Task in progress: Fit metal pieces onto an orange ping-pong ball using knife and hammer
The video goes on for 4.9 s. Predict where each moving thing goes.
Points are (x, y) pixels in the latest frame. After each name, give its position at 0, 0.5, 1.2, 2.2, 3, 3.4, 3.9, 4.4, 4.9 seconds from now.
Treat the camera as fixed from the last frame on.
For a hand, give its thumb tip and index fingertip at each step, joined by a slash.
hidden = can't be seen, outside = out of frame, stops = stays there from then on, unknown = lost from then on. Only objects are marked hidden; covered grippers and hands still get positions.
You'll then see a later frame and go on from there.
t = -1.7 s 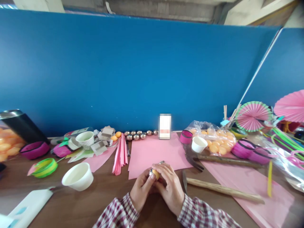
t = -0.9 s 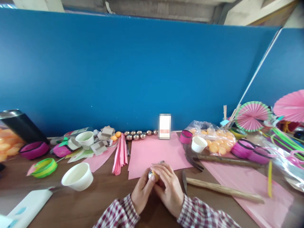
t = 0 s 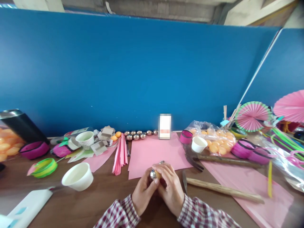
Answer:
left hand: (158, 179)/(159, 168) (156, 178)/(160, 168) (157, 178)/(159, 167) (155, 177)/(159, 172) (157, 178)/(160, 172) (155, 176)/(160, 171) (155, 178)/(160, 171) (156, 177)/(161, 176) (157, 179)/(163, 172)

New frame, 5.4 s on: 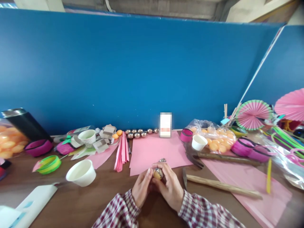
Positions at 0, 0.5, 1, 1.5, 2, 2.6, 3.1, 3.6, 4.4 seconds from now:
left hand: (152, 170)/(160, 171) (152, 168)/(159, 167) (151, 168)/(157, 167) (153, 169)/(157, 166) (150, 167)/(156, 166) (148, 166)/(157, 167) (149, 171)/(153, 170) (152, 173)/(155, 171) (153, 169)/(159, 167)
right hand: (157, 179)/(154, 168) (156, 181)/(156, 162) (157, 179)/(157, 162) (157, 180)/(156, 163) (157, 182)/(157, 160) (156, 178)/(155, 164) (154, 183)/(152, 168) (154, 183)/(154, 165) (153, 183)/(153, 167)

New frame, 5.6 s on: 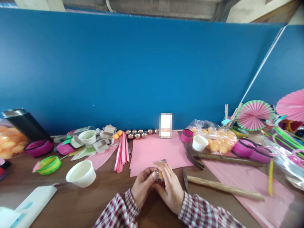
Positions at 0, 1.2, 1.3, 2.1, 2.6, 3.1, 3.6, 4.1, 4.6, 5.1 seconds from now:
left hand: (156, 173)/(159, 173) (157, 175)/(160, 170) (156, 173)/(159, 169) (155, 173)/(158, 170) (155, 171)/(158, 167) (154, 171)/(159, 169) stops

